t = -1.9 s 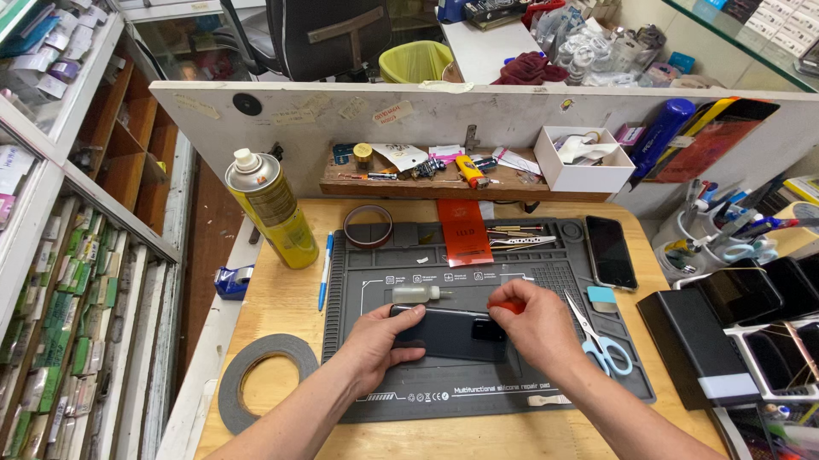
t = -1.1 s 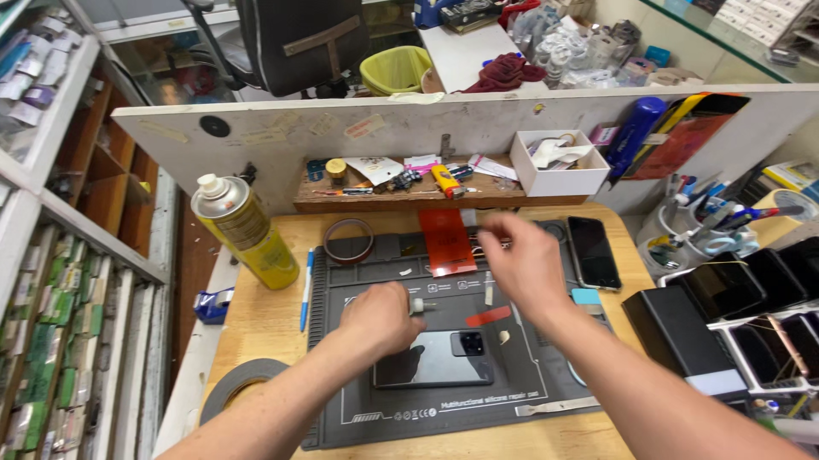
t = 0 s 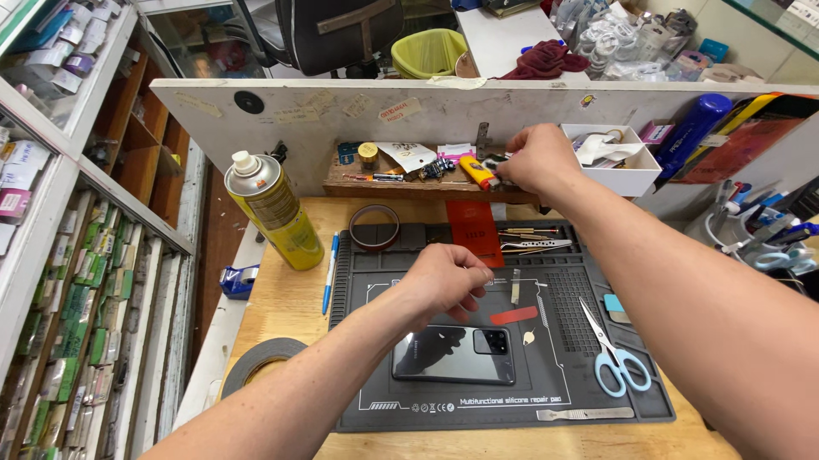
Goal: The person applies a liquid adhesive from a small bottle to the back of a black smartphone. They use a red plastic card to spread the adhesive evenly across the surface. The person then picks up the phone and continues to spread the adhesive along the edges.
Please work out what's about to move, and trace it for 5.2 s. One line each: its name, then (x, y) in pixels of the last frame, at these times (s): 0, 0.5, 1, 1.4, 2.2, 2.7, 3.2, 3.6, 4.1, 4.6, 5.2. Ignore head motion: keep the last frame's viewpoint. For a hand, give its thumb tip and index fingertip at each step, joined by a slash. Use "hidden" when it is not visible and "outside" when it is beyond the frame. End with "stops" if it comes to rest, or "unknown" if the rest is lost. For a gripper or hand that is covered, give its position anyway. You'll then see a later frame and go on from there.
black smartphone: (453, 354) (453, 354) (453, 354) (453, 354) (462, 357) (445, 340) (470, 335) (482, 317) (454, 303) (470, 328) (470, 288)
dark razor blade: (495, 164) (501, 248) (483, 290) (469, 328) hidden hidden (537, 282) (489, 349) (533, 328) hidden hidden
left hand: (488, 273)/(484, 281) (482, 247)/(489, 245) (478, 283)/(478, 287) (471, 339)/(462, 317) (443, 361)/(434, 330) (443, 349)/(432, 330) (454, 339)/(449, 331) (466, 333)/(471, 330) (431, 312)/(451, 303) (464, 310)/(490, 331) (476, 332)/(474, 310)
right hand: (499, 172)/(511, 151) (512, 259)/(509, 258) (487, 293)/(484, 295) (473, 343)/(470, 312) (509, 335)/(512, 328) (475, 341)/(481, 333) (532, 291)/(533, 291) (502, 360)/(501, 364) (532, 341)/(544, 329) (477, 294)/(491, 230) (449, 325)/(500, 230)

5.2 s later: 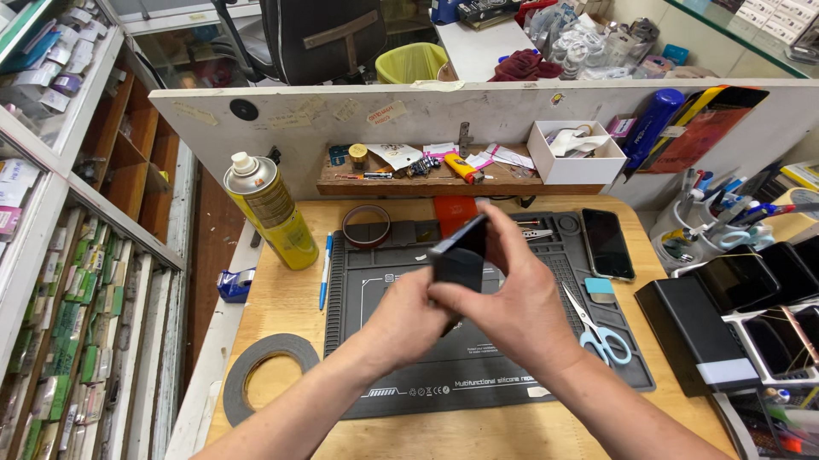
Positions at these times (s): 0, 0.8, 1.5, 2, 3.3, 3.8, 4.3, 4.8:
black smartphone: (458, 266) (447, 264) (425, 264) (383, 299) (441, 291) (434, 287) (439, 287) (447, 289)
left hand: (465, 305)/(463, 287) (459, 251)/(441, 230) (439, 252)/(406, 230) (389, 272)/(368, 256) (457, 316)/(430, 251) (452, 309)/(421, 249) (454, 315)/(428, 250) (461, 316)/(439, 250)
right hand: (441, 294)/(482, 206) (460, 278)/(449, 260) (452, 305)/(449, 277) (513, 284)/(515, 279) (505, 321)/(506, 316) (508, 317)/(513, 309) (483, 243)/(477, 245) (478, 237)/(471, 231)

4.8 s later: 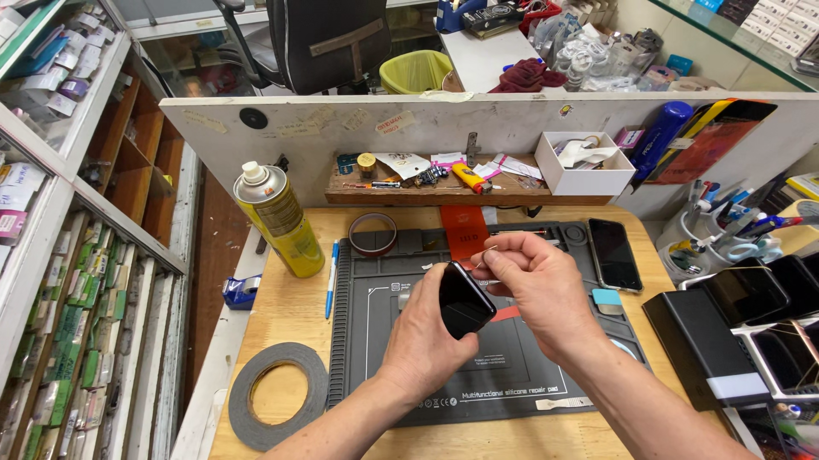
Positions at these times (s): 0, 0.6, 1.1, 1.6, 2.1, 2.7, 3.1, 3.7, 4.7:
black smartphone: (458, 304) (458, 304) (460, 303) (469, 304) (478, 309) (457, 332) (455, 342) (457, 361) (438, 373)
SIM ejector pin: (476, 266) (473, 267) (471, 265) (494, 263) (501, 266) (507, 286) hidden hidden hidden
SIM card tray: hidden hidden hidden hidden hidden hidden hidden (507, 298) (366, 265)
left hand: (472, 331)/(450, 264) (471, 330)/(452, 267) (471, 334)/(454, 273) (474, 338)/(459, 255) (485, 349)/(466, 255) (469, 367)/(475, 282) (466, 375)/(477, 294) (471, 393)/(471, 325) (356, 271)/(357, 270)
right hand: (490, 252)/(482, 246) (483, 259)/(474, 255) (481, 265)/(476, 262) (503, 256)/(497, 257) (509, 263)/(502, 264) (510, 287)/(500, 290) (511, 310)/(514, 312) (528, 303)/(525, 310) (501, 314)/(498, 314)

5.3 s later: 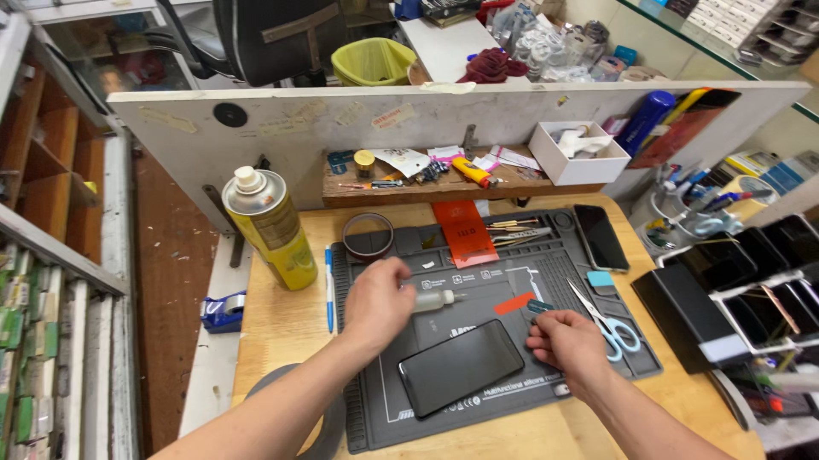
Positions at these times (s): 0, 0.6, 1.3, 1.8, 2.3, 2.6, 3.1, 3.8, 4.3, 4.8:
black smartphone: (461, 367) (461, 367) (486, 356) (478, 355) (467, 363) (467, 363) (467, 363) (482, 337) (470, 320) (468, 320)
small translucent dropper bottle: (433, 300) (503, 288) (530, 258) stops
large red plastic card: (465, 233) (465, 233) (465, 233) (465, 233) (465, 233) (476, 230) (476, 226) (482, 234) stops
left hand: (408, 288)/(402, 278) (505, 302)/(504, 276) (495, 389)/(467, 344) (491, 390)/(461, 340) (463, 268)/(446, 266) (468, 259)/(453, 252) (455, 325)/(437, 313) (474, 347)/(466, 332) (459, 326)/(456, 319) (457, 327)/(455, 317)
right hand: (540, 318)/(537, 320) (498, 295)/(493, 292) (526, 262)/(525, 245) (536, 325)/(533, 320) (537, 323)/(528, 308) (536, 317)/(535, 314) (460, 257)/(461, 253) (542, 316)/(539, 307) (537, 315)/(538, 306) (538, 314)/(543, 302)

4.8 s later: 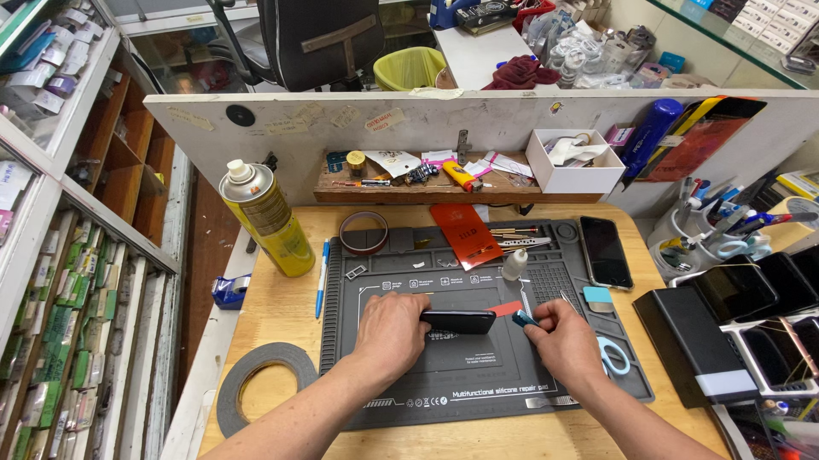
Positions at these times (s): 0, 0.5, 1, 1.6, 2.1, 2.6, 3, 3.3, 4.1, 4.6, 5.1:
black smartphone: (440, 321) (440, 302) (436, 329) (447, 327) (448, 324) stops
dark razor blade: (525, 318) (521, 310) (496, 310) (509, 288) (495, 286) (477, 303) (478, 305) (477, 307) (477, 308) (481, 301) (478, 292)
left hand: (425, 325)/(426, 316) (430, 326)/(429, 317) (434, 326)/(436, 316) (452, 325)/(438, 322) (431, 329)/(428, 312) (443, 322)/(431, 312) (443, 326)/(431, 317) (442, 328)/(431, 319) (442, 329)/(430, 322) (444, 325)/(430, 317) (444, 319)/(433, 307)
right hand: (528, 329)/(538, 318) (525, 320)/(524, 323) (498, 318)/(492, 321) (513, 296)/(510, 298) (501, 290)/(503, 287) (481, 310)/(484, 304) (482, 310)/(485, 304) (481, 310)/(484, 305) (476, 310)/(481, 303) (481, 313)/(477, 292) (510, 279)/(526, 253)

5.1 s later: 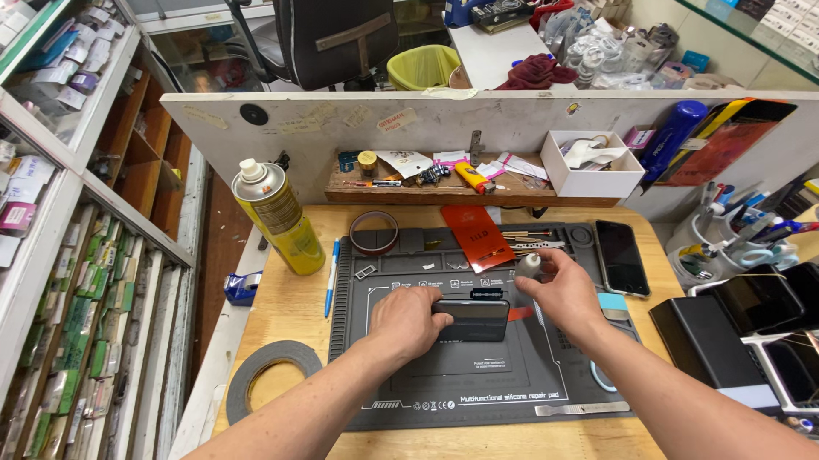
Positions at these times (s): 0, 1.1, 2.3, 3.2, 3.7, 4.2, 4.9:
black smartphone: (457, 321) (459, 319) (459, 318) (466, 324) (473, 329) (474, 328) (469, 323)
small translucent dropper bottle: (529, 268) (526, 306) (551, 283) stops
dark razor blade: (486, 294) (487, 288) (487, 290) (496, 307) (501, 310) stops
left hand: (451, 321)/(439, 308) (452, 319)/(442, 305) (451, 318)/(443, 301) (460, 324)/(451, 314) (467, 327)/(456, 321) (470, 328)/(459, 325) (450, 323)/(436, 313)
right hand: (519, 282)/(536, 255) (514, 318)/(519, 293) (542, 289)/(560, 274) (504, 315)/(508, 307) (507, 314)/(512, 309) stops

